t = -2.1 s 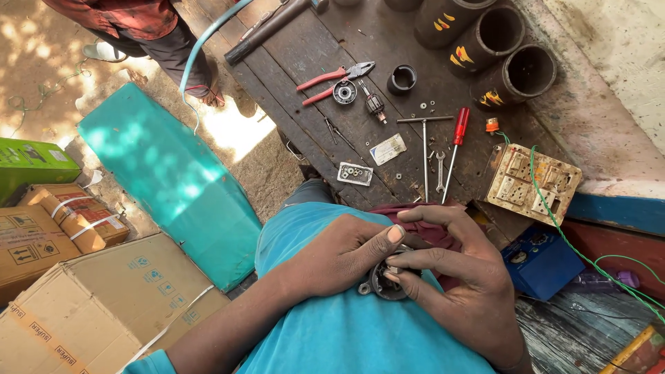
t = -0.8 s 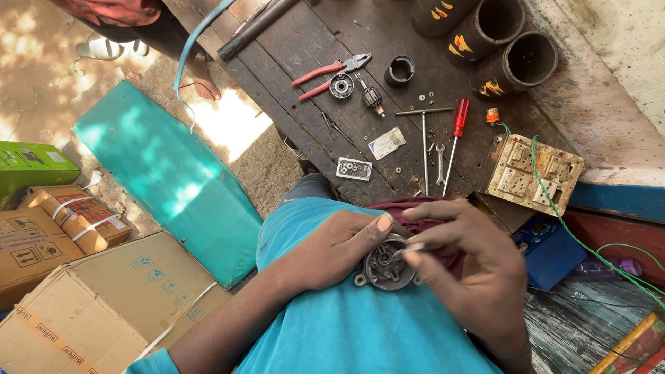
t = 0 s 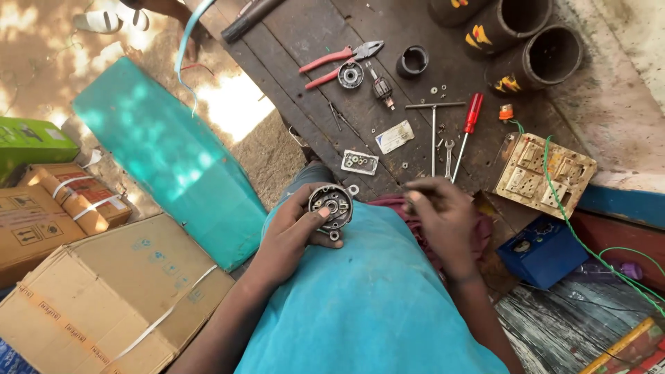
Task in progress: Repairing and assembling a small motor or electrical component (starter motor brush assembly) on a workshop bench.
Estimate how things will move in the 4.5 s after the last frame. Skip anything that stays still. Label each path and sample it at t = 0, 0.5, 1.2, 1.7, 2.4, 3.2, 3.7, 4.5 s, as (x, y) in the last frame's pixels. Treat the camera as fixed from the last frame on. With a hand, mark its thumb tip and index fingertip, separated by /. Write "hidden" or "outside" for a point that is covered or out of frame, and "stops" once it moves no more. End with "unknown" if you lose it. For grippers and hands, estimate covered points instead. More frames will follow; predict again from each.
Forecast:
round metal motor end cap: (331, 208) (322, 210) (327, 217) (329, 216) (332, 216) (342, 233) (342, 228) (362, 217)
left hand: (326, 209)/(337, 196) (298, 191)/(329, 192) (309, 197)/(333, 199) (314, 194)/(336, 199) (315, 194)/(340, 203) (342, 205)/(353, 207) (343, 200)/(357, 203) (389, 202)/(387, 200)
right hand: (411, 194)/(408, 185) (376, 156)/(374, 156) (369, 158)/(369, 155) (369, 163)/(371, 161) (370, 161)/(370, 157) (370, 153)/(377, 153) (370, 156)/(377, 153) (405, 194)/(398, 198)

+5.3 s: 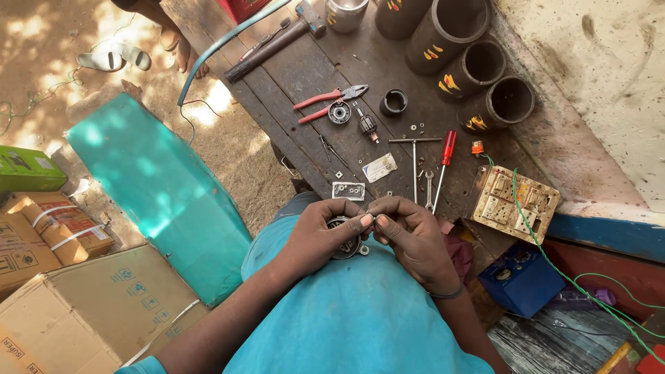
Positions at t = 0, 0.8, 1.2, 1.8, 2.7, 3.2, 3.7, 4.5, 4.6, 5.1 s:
round metal motor end cap: (344, 235) (345, 228) (342, 229) (341, 230) (336, 228) (334, 227) (335, 226) (344, 232) (352, 240) (359, 267)
carbon brush with terminal bolt: (374, 218) (379, 211) (389, 214) (378, 229) (370, 222) (366, 222) (367, 219) (418, 283) (422, 315) (409, 304)
left hand: (368, 220)/(367, 226) (377, 227)/(368, 225) (371, 226)/(367, 223) (371, 226)/(367, 223) (365, 218)/(364, 218) (361, 215)/(361, 213) (363, 215)/(360, 214) (338, 202)/(365, 207) (343, 226)/(369, 213) (345, 271)/(374, 243)
right hand: (382, 220)/(373, 211) (392, 204)/(381, 200) (400, 213)/(390, 209) (384, 230)/(379, 226) (374, 222)/(373, 218) (368, 228)/(369, 219) (375, 221)/(366, 222) (429, 287)/(439, 281) (434, 317)/(446, 310) (421, 317)/(400, 286)

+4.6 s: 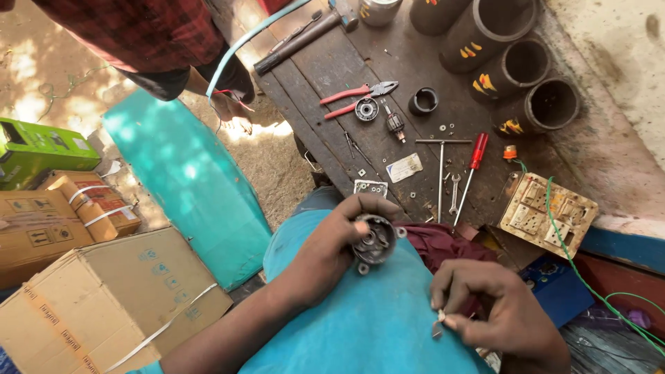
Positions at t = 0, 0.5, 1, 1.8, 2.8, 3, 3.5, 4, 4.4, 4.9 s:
round metal motor end cap: (373, 240) (378, 268) (377, 271) (377, 269) (373, 280) (372, 277) (375, 273) (378, 272) stops
carbon brush with terminal bolt: (439, 322) (428, 310) (419, 319) (420, 313) (381, 277) (378, 273) (375, 270) stops
left hand: (364, 225)/(392, 213) (363, 271)/(395, 245) (368, 274)/(394, 252) (376, 259)/(393, 248) (373, 287)/(383, 261) (373, 285)/(380, 261) (369, 273)/(374, 261) (368, 282)/(367, 269) (368, 279)/(363, 271) (367, 279)/(363, 273)
right hand: (453, 325)/(466, 319) (439, 324)/(419, 291) (431, 326)/(417, 310) (430, 323)/(415, 305) (390, 291)/(388, 271) (390, 286)/(390, 270) (387, 283)/(388, 265) (401, 274)/(399, 250) (397, 281)/(400, 260) (376, 289)/(376, 272)

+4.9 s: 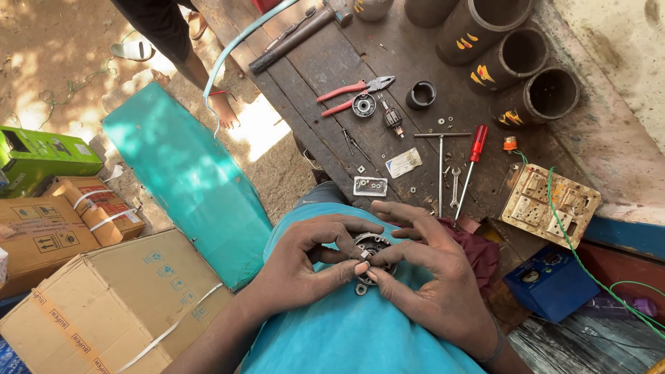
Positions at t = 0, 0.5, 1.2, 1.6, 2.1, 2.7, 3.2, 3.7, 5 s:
round metal motor end cap: (372, 258) (373, 255) (368, 260) (368, 263) (369, 262) (367, 263) (373, 265) (378, 272) (376, 282)
red-handled screwdriver: (472, 164) (472, 164) (472, 164) (472, 164) (472, 164) (469, 171) (487, 174) (581, 224) (564, 322)
carbon brush with terminal bolt: (366, 258) (366, 258) (361, 266) (361, 263) (361, 263) (353, 261) (360, 263) (367, 273) hidden
left hand: (361, 269)/(357, 263) (363, 269)/(357, 256) (362, 275)/(367, 240) (359, 272)/(369, 243) (360, 268)/(367, 246) (349, 266)/(357, 244) (357, 268)/(369, 246) (365, 286)/(380, 245) (371, 313)/(388, 247)
right hand: (370, 280)/(370, 263) (369, 275)/(370, 262) (369, 279)/(372, 267) (371, 286)/(373, 272) (378, 284)/(372, 265) (459, 197)/(466, 198) (476, 195)/(474, 195) (473, 290)/(491, 269) (401, 297)/(423, 291)

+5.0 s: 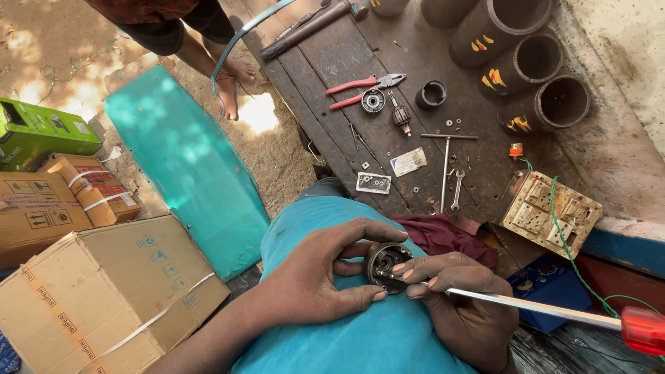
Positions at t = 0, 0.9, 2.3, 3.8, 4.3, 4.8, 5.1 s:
round metal motor end cap: (390, 268) (389, 267) (389, 267) (389, 262) (393, 260) (395, 260) (399, 258)
red-handled screwdriver: (577, 316) (573, 316) (545, 343) (519, 329) (532, 328) (537, 340) (512, 327)
left hand: (383, 298)/(403, 235) (379, 297)/(400, 252) (382, 295)/(408, 252) (385, 289)/(400, 246) (384, 291)/(399, 254) stops
right hand: (411, 287)/(435, 280) (408, 290)/(426, 283) (403, 291)/(412, 284) (414, 307)/(406, 267) (430, 297)/(413, 273) (429, 314)/(421, 262) (431, 315)/(416, 267)

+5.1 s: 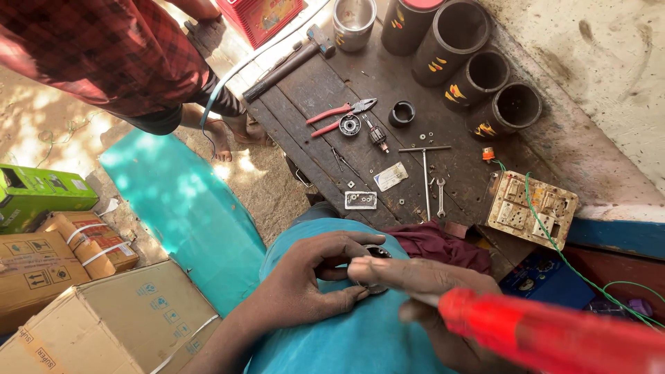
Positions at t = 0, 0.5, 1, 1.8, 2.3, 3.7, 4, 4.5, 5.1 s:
round metal motor end cap: (373, 266) (367, 277) (366, 277) (366, 275) (367, 270) (365, 269) (364, 270) (361, 267) (364, 285)
red-handled screwdriver: (462, 310) (470, 323) (481, 337) (449, 360) (452, 339) (431, 340) (416, 337) (537, 245) (351, 311)
left hand: (363, 295)/(373, 267) (360, 311)/(369, 279) (359, 314)/(366, 275) (358, 307)/(359, 276) (362, 303)/(360, 269) (354, 305)/(359, 267) (356, 304)/(357, 266) (362, 307)/(371, 246) (368, 318)/(370, 260)
right hand: (401, 313)/(380, 269) (394, 322)/(388, 296) (413, 326)/(393, 294) (417, 346)/(387, 322) (404, 327)/(376, 302) (386, 324)/(365, 295) (381, 328)/(361, 301) (464, 272)/(454, 262) (387, 305)/(382, 275)

